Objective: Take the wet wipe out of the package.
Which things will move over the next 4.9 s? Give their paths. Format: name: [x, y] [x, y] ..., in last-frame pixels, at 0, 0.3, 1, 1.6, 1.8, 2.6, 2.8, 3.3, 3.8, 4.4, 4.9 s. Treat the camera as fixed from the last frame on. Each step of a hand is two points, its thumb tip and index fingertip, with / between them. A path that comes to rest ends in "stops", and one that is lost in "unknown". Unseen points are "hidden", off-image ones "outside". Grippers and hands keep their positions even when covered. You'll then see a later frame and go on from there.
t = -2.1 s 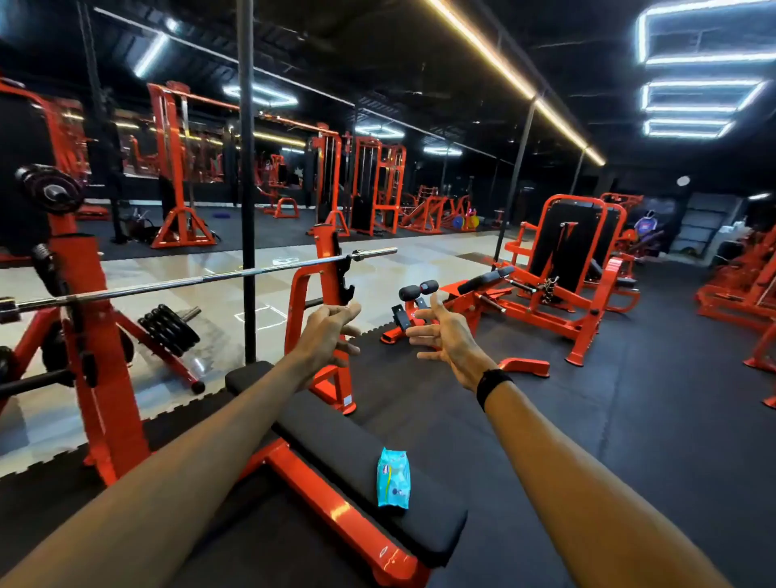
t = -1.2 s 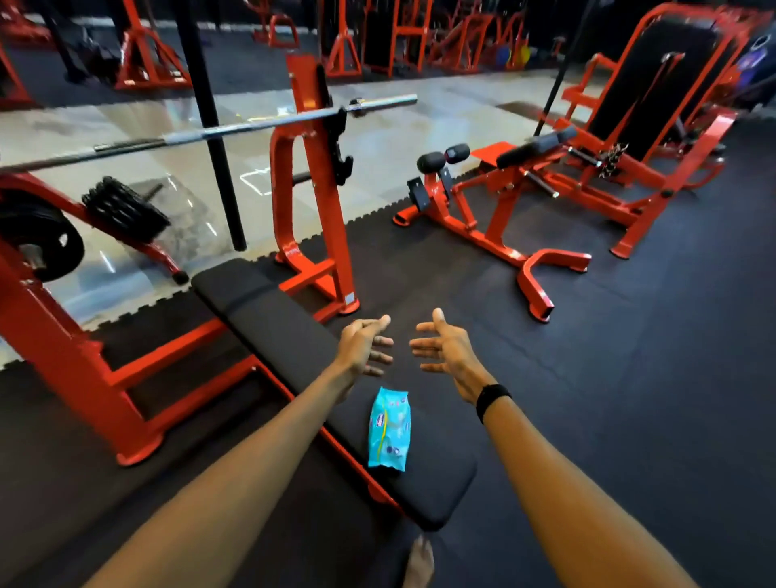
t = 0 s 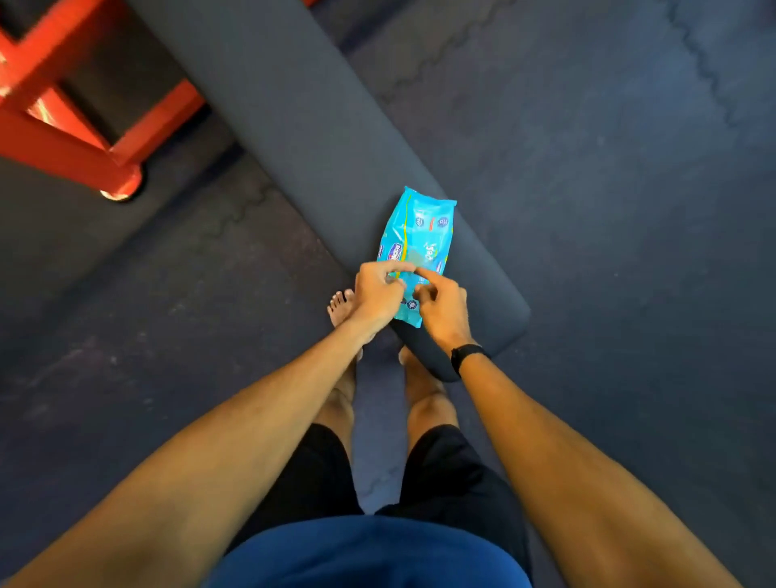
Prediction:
turquoise wet wipe package: [416, 252] [417, 253] [416, 252] [377, 307] [370, 325] hidden hidden hidden hidden hidden hidden
white wet wipe: hidden hidden hidden [392, 219] [377, 88] hidden hidden hidden hidden hidden hidden
left hand: [394, 286]/[413, 270] [385, 268]/[419, 249] [386, 275]/[410, 244] [406, 237]/[400, 208] [380, 91]/[369, 85] unknown
right hand: [421, 292]/[412, 274] [426, 268]/[421, 261] [406, 260]/[418, 270] [406, 194]/[419, 229] outside/[450, 79] unknown

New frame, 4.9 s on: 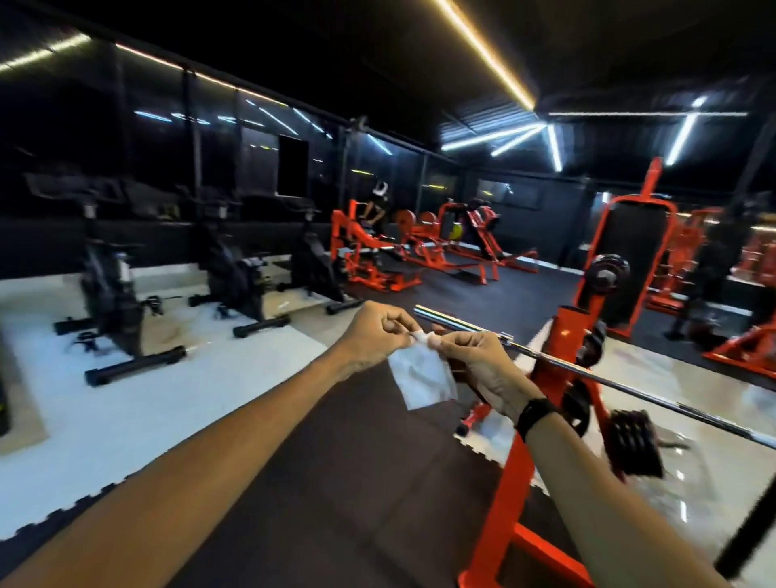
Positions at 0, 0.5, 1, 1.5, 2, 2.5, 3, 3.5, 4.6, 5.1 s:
white wet wipe: [422, 373] [226, 324] [111, 280] outside outside outside outside outside outside outside
left hand: [405, 342]/[417, 339] [163, 319]/[169, 321] [99, 275]/[90, 268] outside outside outside outside outside outside outside
right hand: [429, 343]/[429, 355] [237, 294]/[238, 307] [110, 255]/[121, 266] outside outside outside outside outside outside outside

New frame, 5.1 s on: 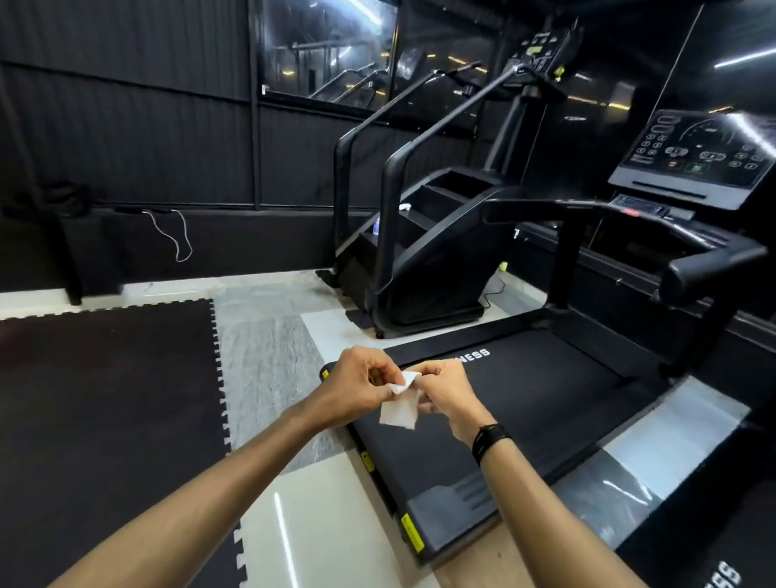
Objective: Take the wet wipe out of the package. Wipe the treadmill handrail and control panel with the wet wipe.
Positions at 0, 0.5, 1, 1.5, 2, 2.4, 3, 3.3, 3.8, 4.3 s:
white wet wipe: [401, 401] [417, 309] [462, 264] [480, 265] [483, 219] [502, 183] [519, 184] [515, 189] [500, 196] [504, 192]
left hand: [396, 387]/[401, 383] [410, 318]/[414, 313] [460, 274]/[463, 271] [479, 269]/[474, 266] [485, 221]/[485, 215] [505, 184]/[504, 179] [517, 185]/[515, 181] [496, 191]/[497, 188] [478, 194]/[483, 203] [470, 194]/[474, 202]
right hand: [409, 379]/[399, 376] [421, 310]/[414, 304] [468, 271]/[456, 262] [486, 268]/[478, 262] [491, 214]/[483, 215] [503, 178]/[502, 181] [521, 181]/[518, 180] [516, 186]/[512, 185] [504, 198]/[499, 196] [508, 192]/[500, 196]

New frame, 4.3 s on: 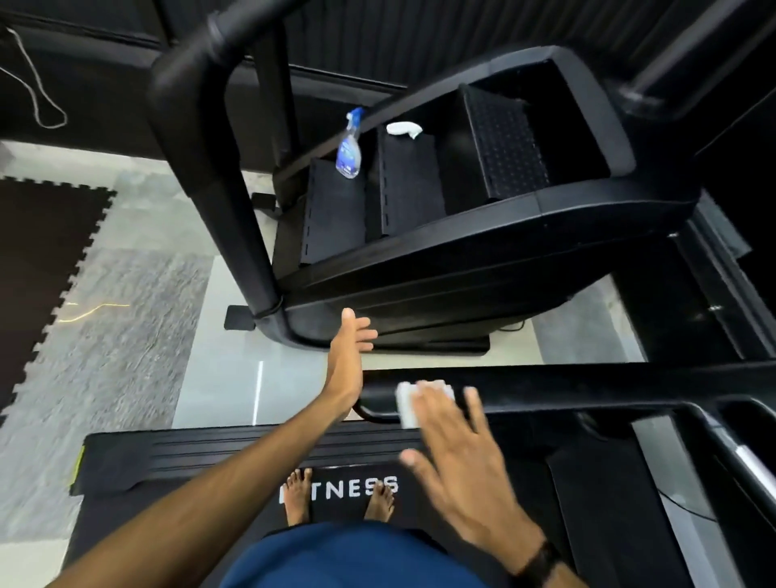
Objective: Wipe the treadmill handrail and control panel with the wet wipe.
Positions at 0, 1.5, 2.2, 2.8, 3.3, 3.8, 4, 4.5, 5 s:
white wet wipe: [421, 402] hidden hidden [415, 389] [424, 376] [444, 376] [507, 396] [483, 402] [452, 394]
left hand: [344, 314]/[372, 322] [316, 311]/[353, 327] [338, 306]/[368, 323] [398, 338]/[399, 347] [408, 338]/[384, 315] [420, 338]/[393, 311] [428, 354]/[404, 334] [427, 358]/[402, 381] [423, 349]/[404, 375]
right hand: [400, 448]/[412, 392] [356, 353]/[378, 377] [354, 373]/[370, 390] [390, 428]/[402, 383] [399, 405]/[411, 373] [421, 396]/[435, 366] [490, 433]/[500, 385] [482, 437]/[481, 388] [435, 441]/[436, 388]

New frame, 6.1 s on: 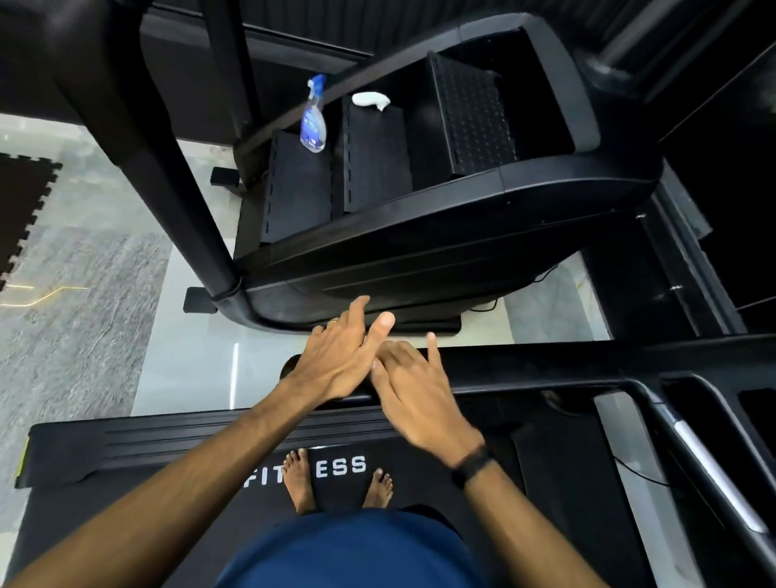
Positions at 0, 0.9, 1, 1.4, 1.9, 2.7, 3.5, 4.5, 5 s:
white wet wipe: hidden [471, 349] [470, 365] [498, 343] [455, 347] [420, 370] hidden hidden hidden
left hand: [391, 318]/[370, 298] [444, 320]/[396, 301] [444, 324]/[393, 305] [442, 320]/[395, 310] [443, 325]/[401, 314] [223, 331]/[263, 329] [300, 283]/[315, 293] [469, 338]/[428, 311] [454, 309]/[420, 292]
right hand: [379, 371]/[380, 357] [469, 363]/[471, 352] [466, 417]/[467, 372] [477, 346]/[484, 353] [454, 356]/[449, 341] [418, 420]/[414, 372] [298, 405]/[308, 373] [496, 335]/[503, 350] [486, 322]/[485, 341]

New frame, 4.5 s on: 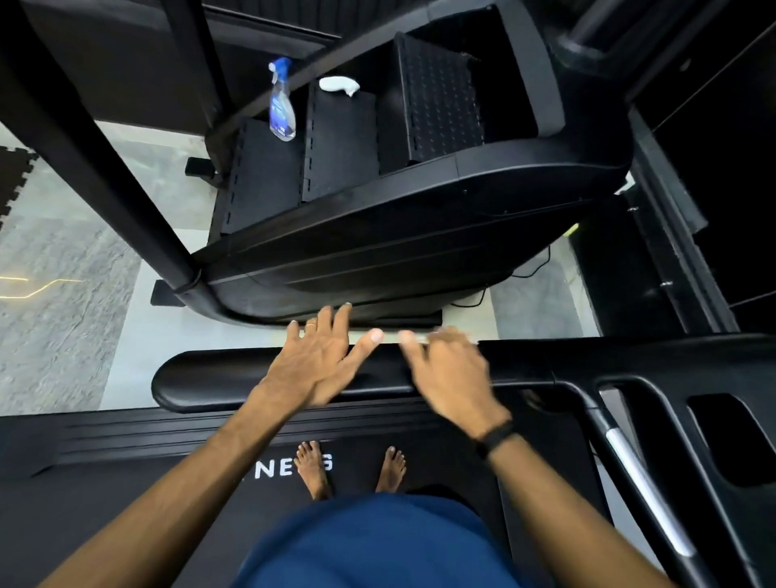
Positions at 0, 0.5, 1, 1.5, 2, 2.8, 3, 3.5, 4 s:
white wet wipe: hidden hidden hidden [505, 342] [515, 341] [500, 369] [520, 340] [514, 350] [504, 350]
left hand: [375, 334]/[349, 304] [357, 301]/[336, 283] [348, 289]/[334, 277] [399, 297]/[381, 285] [451, 306]/[428, 294] [448, 300]/[425, 290] [445, 297]/[425, 287] [396, 281]/[389, 291] [428, 291]/[418, 303]
right hand: [410, 330]/[432, 348] [403, 317]/[415, 337] [434, 322]/[439, 335] [484, 351]/[486, 351] [503, 347]/[515, 347] [485, 411]/[486, 369] [506, 336]/[513, 354] [497, 365]/[494, 353] [491, 374]/[492, 350]

